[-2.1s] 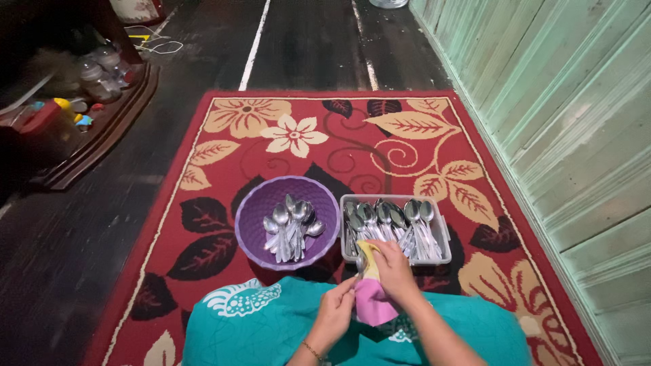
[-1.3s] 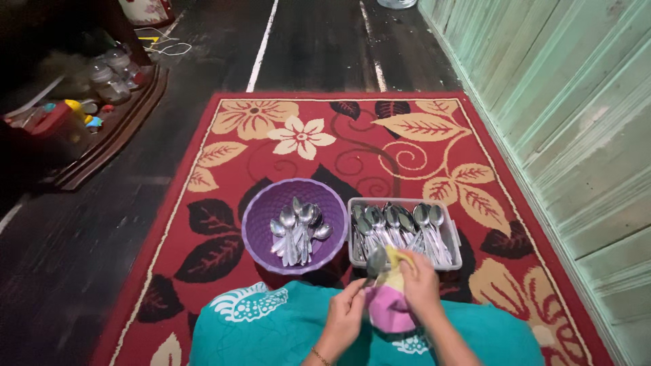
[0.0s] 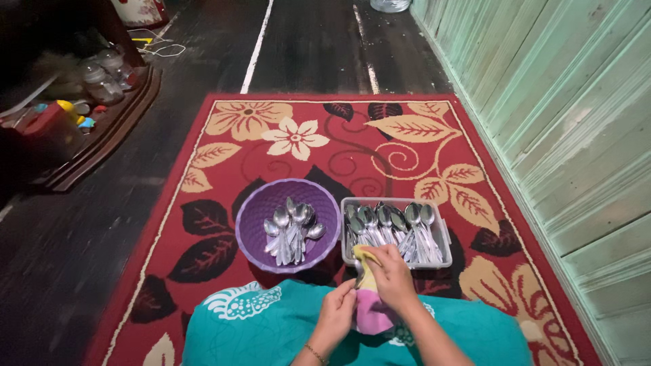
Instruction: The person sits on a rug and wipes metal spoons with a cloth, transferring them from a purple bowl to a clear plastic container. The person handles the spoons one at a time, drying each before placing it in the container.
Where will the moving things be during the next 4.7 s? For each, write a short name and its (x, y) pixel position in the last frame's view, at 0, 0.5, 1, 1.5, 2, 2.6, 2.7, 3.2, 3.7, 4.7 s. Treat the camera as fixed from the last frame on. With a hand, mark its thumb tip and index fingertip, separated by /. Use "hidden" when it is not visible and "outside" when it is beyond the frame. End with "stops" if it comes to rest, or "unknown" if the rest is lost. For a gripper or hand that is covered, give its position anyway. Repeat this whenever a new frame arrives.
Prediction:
yellow and pink cloth: (370, 294) (373, 290) (363, 308) (362, 303) (363, 302) (376, 288) (373, 285) (360, 287) (373, 286) (361, 294)
metal spoon: (359, 277) (362, 273) (358, 264) (359, 260) (359, 262) (364, 274) (357, 267) (353, 262) (364, 273) (353, 262)
left hand: (354, 291)/(361, 284) (354, 292)/(358, 281) (353, 290)/(359, 290) (347, 287)/(350, 283) (352, 287)/(359, 282) (355, 292)/(357, 283) (349, 288)/(350, 273) (346, 288)/(351, 273) (360, 295)/(366, 287) (352, 287)/(360, 284)
right hand: (369, 263)/(362, 250) (373, 265)/(363, 252) (364, 281)/(353, 266) (362, 278)/(353, 264) (364, 277)/(355, 262) (382, 252)/(379, 244) (386, 254)/(381, 245) (372, 252)/(358, 246) (375, 254)/(376, 239) (353, 272)/(352, 267)

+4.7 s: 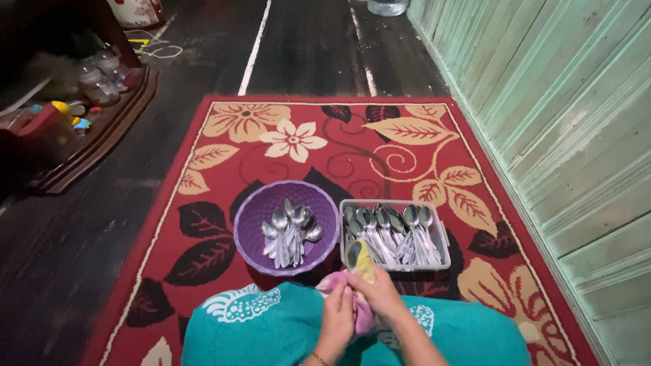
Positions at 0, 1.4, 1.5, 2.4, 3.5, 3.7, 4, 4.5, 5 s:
yellow and pink cloth: (360, 297) (370, 308) (375, 292) (373, 325) (381, 310) (393, 303) (412, 298) (412, 295) (398, 273)
metal spoon: (352, 264) (355, 265) (359, 288) (348, 264) (295, 229) hidden hidden hidden hidden
metal spoon: hidden hidden hidden hidden hidden hidden hidden (387, 230) (375, 257)
left hand: (351, 290)/(359, 286) (352, 292)/(359, 294) (355, 295)/(362, 294) (349, 262)/(344, 252) (296, 240)/(292, 243) (321, 225)/(315, 222) (406, 239)/(397, 240) (398, 238)/(395, 241) (369, 270)/(376, 267)
right hand: (352, 274)/(351, 269) (356, 267)/(355, 271) (364, 255)/(363, 262) (351, 284)/(350, 288) (377, 278)/(372, 282) (395, 277)/(389, 277) (420, 276)/(413, 273) (423, 277)/(415, 270) (398, 256)/(401, 242)

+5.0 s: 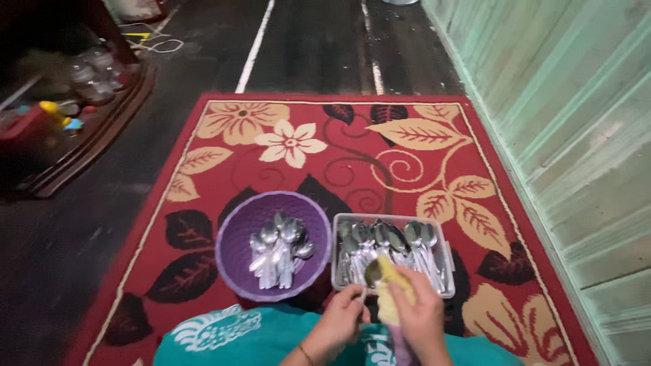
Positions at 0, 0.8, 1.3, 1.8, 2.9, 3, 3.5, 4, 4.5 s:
yellow and pink cloth: (391, 308) (356, 316) (351, 333) (352, 328) (355, 322) (359, 314) (350, 330) stops
metal spoon: (368, 283) (348, 311) (351, 303) (345, 313) (346, 309) (348, 306) (345, 316) (347, 293) (347, 314)
left hand: (361, 297)/(369, 293) (347, 323)/(355, 322) (344, 321)/(353, 321) (344, 324)/(354, 324) (341, 317)/(353, 318) (343, 318)/(355, 319) (341, 318)/(353, 321) (346, 313)/(354, 309) (347, 320)/(351, 320)
right hand: (391, 289)/(396, 271) (355, 298)/(356, 291) (354, 312)/(355, 302) (353, 312)/(350, 303) (356, 305)/(355, 296) (360, 299)/(358, 290) (353, 313)/(351, 302) (351, 311)/(343, 297) (357, 309)/(347, 294)

